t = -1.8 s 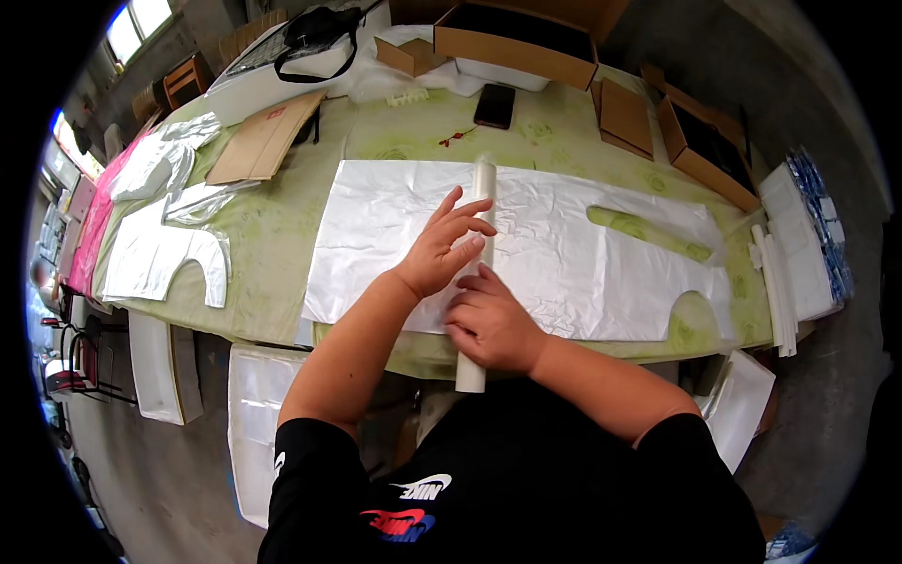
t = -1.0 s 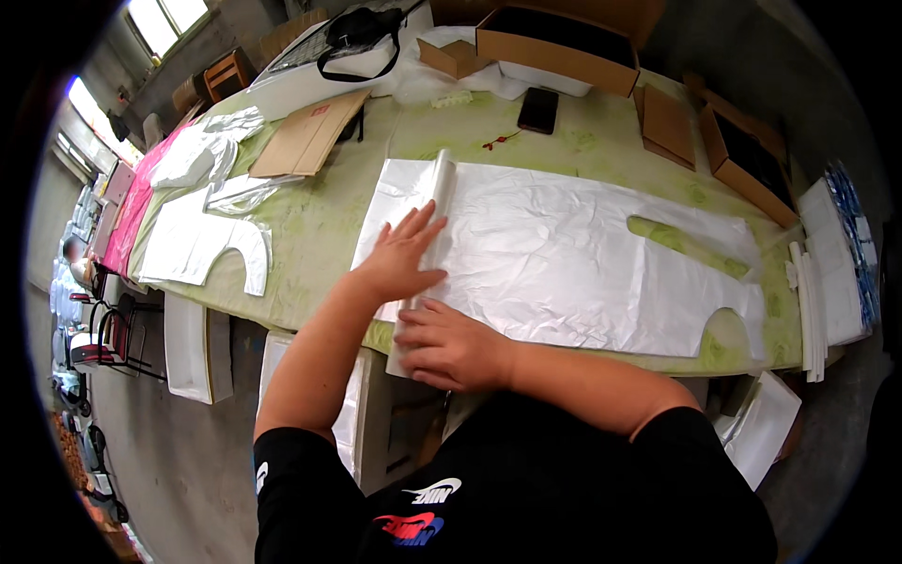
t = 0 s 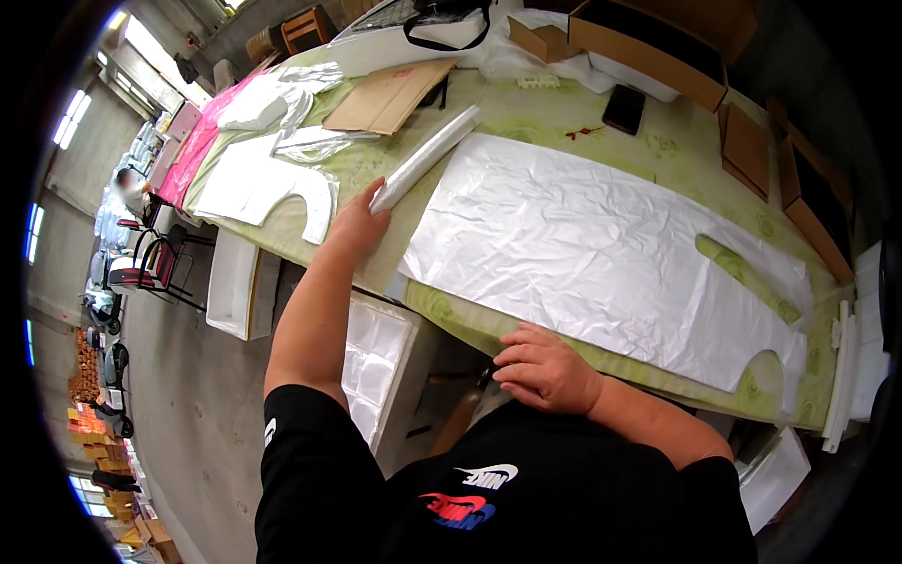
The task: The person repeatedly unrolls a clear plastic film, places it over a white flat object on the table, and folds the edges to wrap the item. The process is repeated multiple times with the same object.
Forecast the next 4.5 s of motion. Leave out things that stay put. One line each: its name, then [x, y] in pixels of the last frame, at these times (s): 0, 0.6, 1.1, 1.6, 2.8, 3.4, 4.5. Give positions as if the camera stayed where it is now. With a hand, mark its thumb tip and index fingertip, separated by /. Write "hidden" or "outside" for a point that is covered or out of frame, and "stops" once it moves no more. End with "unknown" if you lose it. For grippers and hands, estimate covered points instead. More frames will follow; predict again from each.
white rolling tube: [416, 165] [571, 227] [588, 256] [611, 288] [623, 301] [621, 300] [656, 459]
thin white plastic apron: [426, 157] [573, 207] [585, 237] [606, 266] [608, 275] [593, 260] [596, 271]
left hand: [387, 215]/[377, 182] [553, 266]/[563, 242] [600, 260]/[580, 225] [639, 255]/[623, 233] [578, 174]/[570, 184] [578, 178]/[566, 186] [581, 192]/[574, 172]
right hand: [507, 388]/[501, 379] [550, 349]/[573, 292] [590, 365]/[626, 301] [613, 391]/[633, 329] [622, 406]/[638, 344] [622, 407]/[640, 344] [671, 531]/[683, 501]

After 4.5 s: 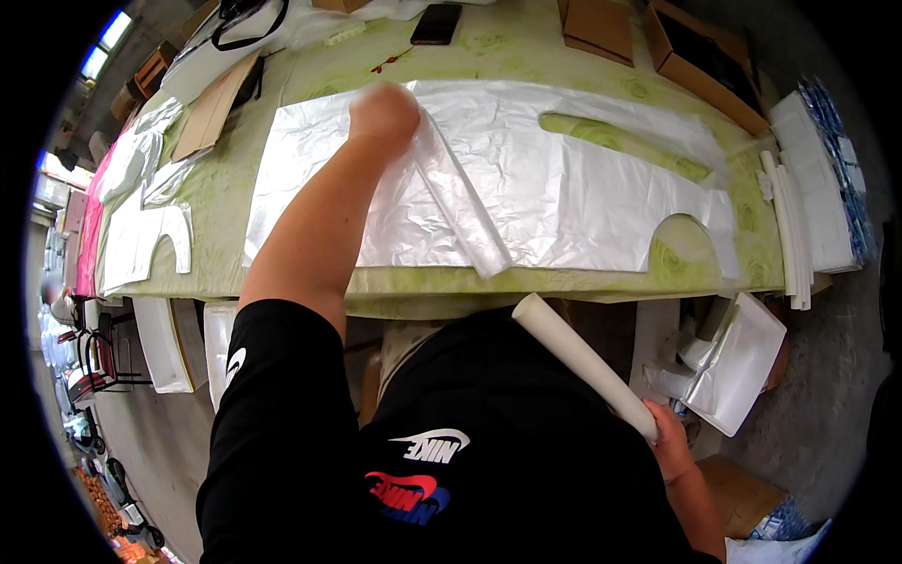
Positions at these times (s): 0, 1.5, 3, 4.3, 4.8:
white rolling tube: [589, 367] [531, 137] stops
thin white plastic apron: [454, 190] [474, 221] [479, 185] [483, 272] [488, 265]
left hand: [408, 118]/[400, 102] [460, 307]/[504, 255] [467, 244]/[452, 181] [465, 297]/[491, 250] [459, 269]/[468, 251]
right hand: [643, 438]/[643, 403] [541, 264]/[516, 232] [484, 197]/[496, 205] [515, 318]/[491, 299] [515, 269]/[510, 255]

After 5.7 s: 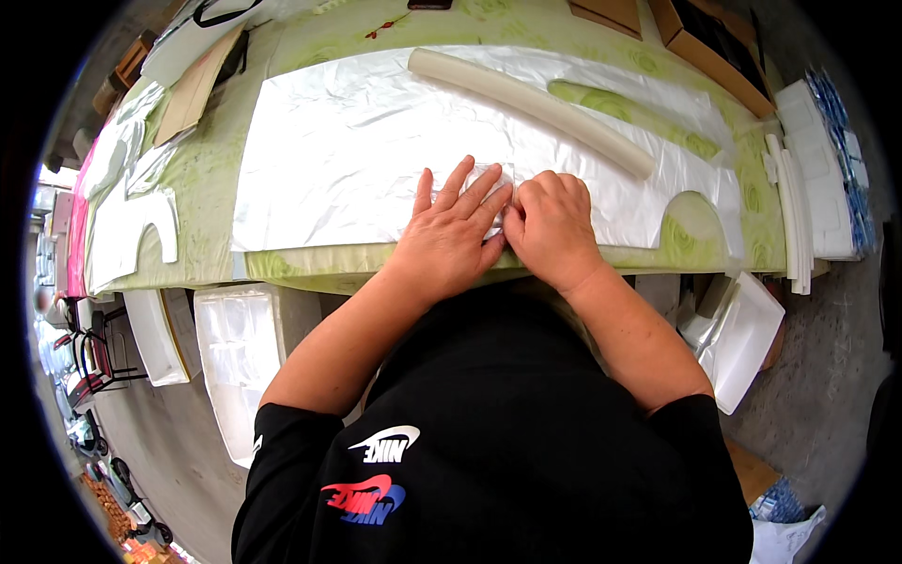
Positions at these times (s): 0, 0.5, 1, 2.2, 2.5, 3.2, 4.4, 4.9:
white rolling tube: [538, 104] [538, 104] [538, 104] [515, 97] [549, 128] [558, 172] stops
thin white plastic apron: [489, 197] [495, 201] [431, 289] [216, 222] stops
thin white plastic apron: hidden hidden hidden [447, 161] [447, 161] [447, 161] [537, 159] [559, 149]
left hand: [495, 236]/[506, 184] [480, 272]/[488, 225] [428, 268]/[445, 266] [204, 210]/[195, 205] [222, 209]/[212, 191] [486, 197]/[511, 146] [621, 194]/[617, 190] [646, 159]/[625, 128]
right hand: [512, 209]/[520, 205] [511, 207]/[507, 162] [463, 291]/[450, 240] [595, 175]/[590, 132] [608, 222]/[603, 168] [575, 271]/[592, 226] [633, 264]/[640, 243] [628, 193]/[632, 156]

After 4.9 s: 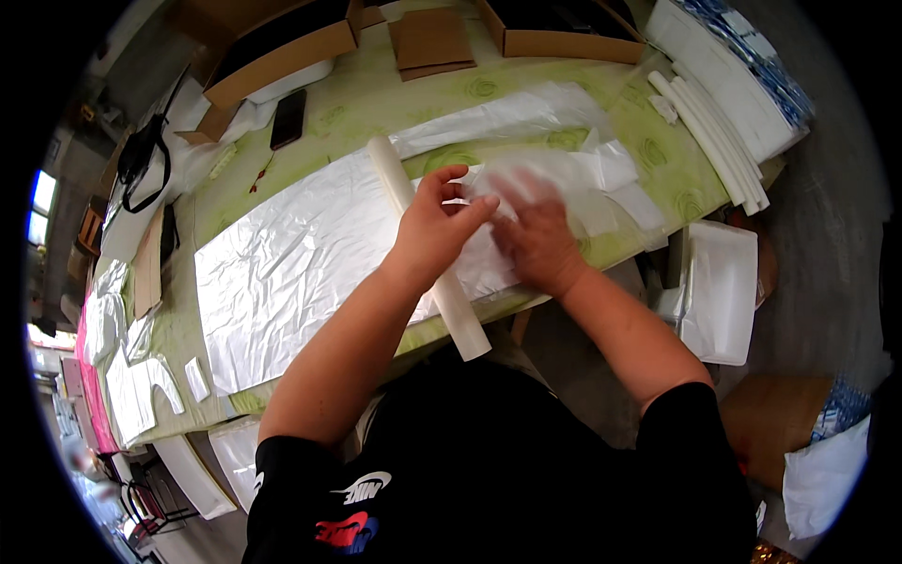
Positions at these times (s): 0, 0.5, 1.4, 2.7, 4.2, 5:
white rolling tube: [427, 247] [427, 247] [384, 265] [341, 282] [307, 300] [242, 323]
thin white plastic apron: [409, 233] [373, 260] [329, 264] [295, 274] [246, 302] [232, 311]
left hand: [487, 198]/[466, 175] [320, 252]/[306, 229] [372, 260]/[375, 226] [346, 318]/[338, 280] [282, 290]/[298, 281] [263, 325]/[250, 286]
right hand: [499, 232]/[474, 202] [556, 199]/[562, 174] [408, 344]/[389, 323] [596, 107]/[603, 69] [309, 349]/[286, 327] [333, 422]/[314, 423]

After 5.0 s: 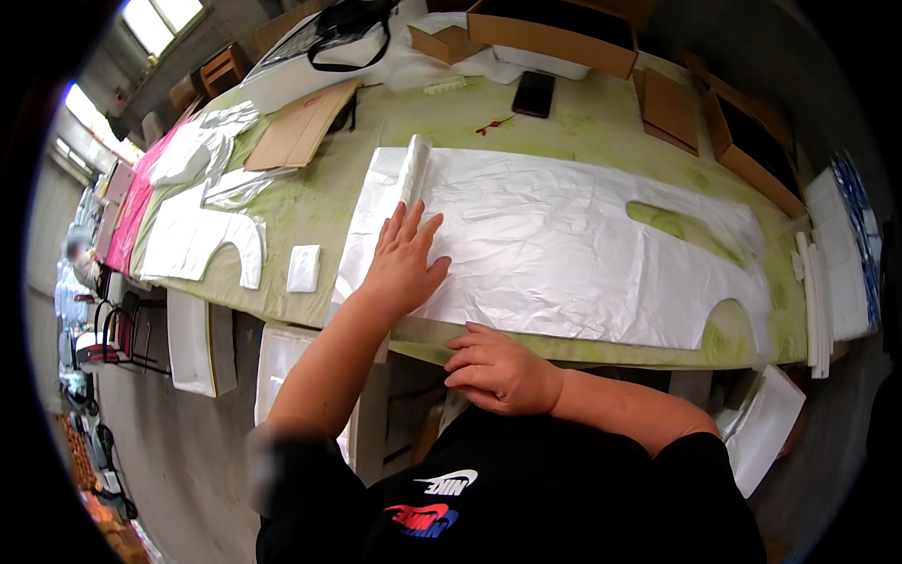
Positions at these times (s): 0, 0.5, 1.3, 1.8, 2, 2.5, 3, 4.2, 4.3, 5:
white rolling tube: [395, 243] [353, 224] [530, 265] [594, 298] [595, 305] [623, 354] [631, 397] [639, 216] [640, 216] [657, 234]
thin white plastic apron: [399, 226] [361, 206] [527, 245] [571, 262] [571, 269] [569, 281] [583, 287] [587, 285] [587, 286] [591, 309]
left hand: [426, 259]/[436, 214] [388, 236]/[348, 194] [547, 242]/[526, 195] [531, 176]/[525, 167] [539, 189]/[533, 182] [533, 196]/[527, 186] [544, 197]/[537, 185] [568, 364]/[612, 333] [568, 364]/[611, 333] [573, 348]/[582, 280]
right hand: [467, 391]/[452, 384] [477, 393]/[468, 387] [537, 355]/[546, 287] [603, 397]/[606, 333] [605, 398]/[607, 334] [627, 423]/[641, 352] [663, 506]/[672, 479] [681, 277]/[691, 246] [681, 278]/[692, 245] [603, 335]/[599, 324]

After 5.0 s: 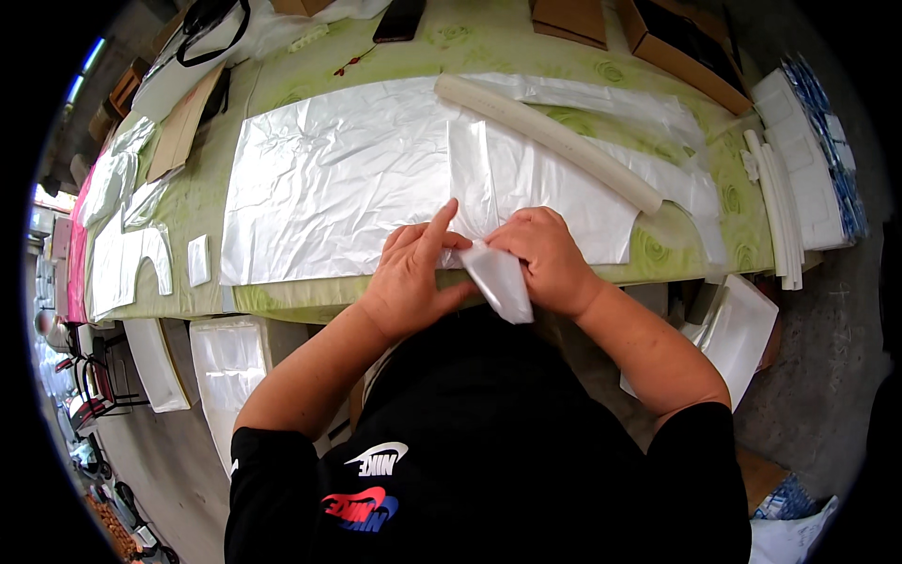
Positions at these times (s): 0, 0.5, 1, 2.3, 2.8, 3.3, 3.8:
thin white plastic apron: [479, 233] [474, 194] [484, 250] [485, 215] [487, 217] [437, 316] [308, 292]
left hand: [467, 280]/[457, 202] [467, 235]/[459, 172] [470, 289]/[487, 228] [464, 222]/[466, 186] [485, 248]/[492, 200] [431, 297]/[444, 294] [293, 275]/[299, 268]
right hand: [499, 260]/[493, 248] [491, 207]/[501, 205] [501, 292]/[504, 256] [498, 238]/[517, 242] [500, 227]/[508, 187] [448, 306]/[446, 270] [449, 285]/[444, 273]

